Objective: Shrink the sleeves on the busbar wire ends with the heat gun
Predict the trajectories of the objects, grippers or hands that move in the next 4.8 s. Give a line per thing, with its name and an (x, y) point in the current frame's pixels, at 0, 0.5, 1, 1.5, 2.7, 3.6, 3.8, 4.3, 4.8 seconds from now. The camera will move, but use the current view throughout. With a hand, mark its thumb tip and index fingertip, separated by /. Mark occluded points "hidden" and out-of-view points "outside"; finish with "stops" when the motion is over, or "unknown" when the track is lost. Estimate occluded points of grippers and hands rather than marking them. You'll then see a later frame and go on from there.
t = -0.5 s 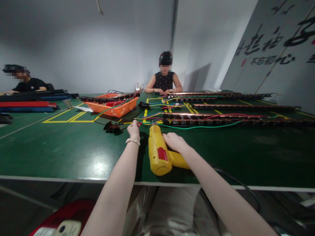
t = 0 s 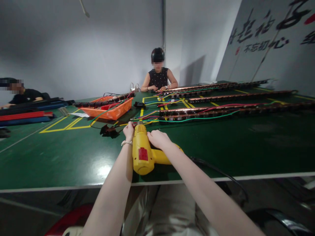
yellow heat gun: hidden hidden (160, 150) (172, 149) (146, 152) (152, 152) (159, 150) (179, 148) (182, 148)

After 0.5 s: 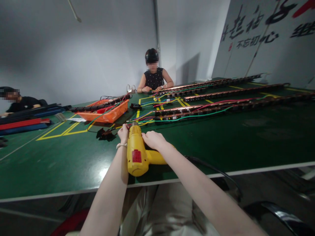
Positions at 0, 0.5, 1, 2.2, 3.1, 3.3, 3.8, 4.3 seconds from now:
yellow heat gun: hidden (156, 150) (167, 149) (142, 153) (148, 152) (155, 150) (174, 147) (177, 146)

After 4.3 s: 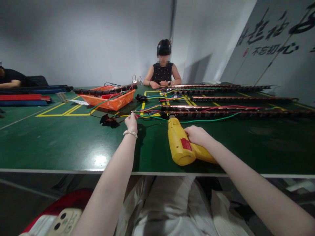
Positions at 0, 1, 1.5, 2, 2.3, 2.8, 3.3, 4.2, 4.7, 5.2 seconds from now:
yellow heat gun: (182, 143) (150, 149) (152, 151) (151, 151) (151, 152) (150, 152) (151, 162) (151, 157) (155, 157) (155, 149)
long red busbar wire: (196, 109) (196, 109) (196, 109) (196, 109) (196, 109) (196, 109) (193, 108) (194, 105) (191, 119) (193, 116)
left hand: (134, 114)/(137, 118) (140, 122)/(142, 120) (141, 121)/(144, 116) (141, 121)/(144, 118) (141, 121)/(143, 119) (140, 121)/(143, 120) (150, 109)/(153, 108) (154, 104)/(151, 106) (144, 123)/(141, 128) (143, 120)/(140, 126)
right hand: (186, 136)/(182, 136) (158, 141)/(155, 139) (158, 143)/(156, 141) unknown

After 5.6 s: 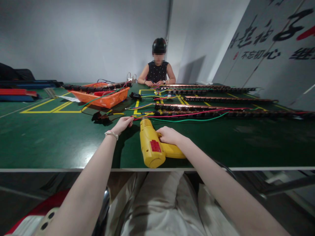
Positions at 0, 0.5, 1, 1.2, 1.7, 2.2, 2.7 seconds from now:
yellow heat gun: (154, 144) (170, 141) (170, 140) (160, 141) (140, 146) (144, 147) (158, 141)
long red busbar wire: (185, 114) (185, 115) (187, 115) (186, 115) (188, 114) (192, 114) (201, 114)
right hand: (159, 139)/(156, 139) (170, 138)/(171, 136) (169, 137)/(169, 134) (162, 138)/(162, 134) (148, 139)/(145, 138) (153, 141)/(150, 139) (165, 138)/(165, 137)

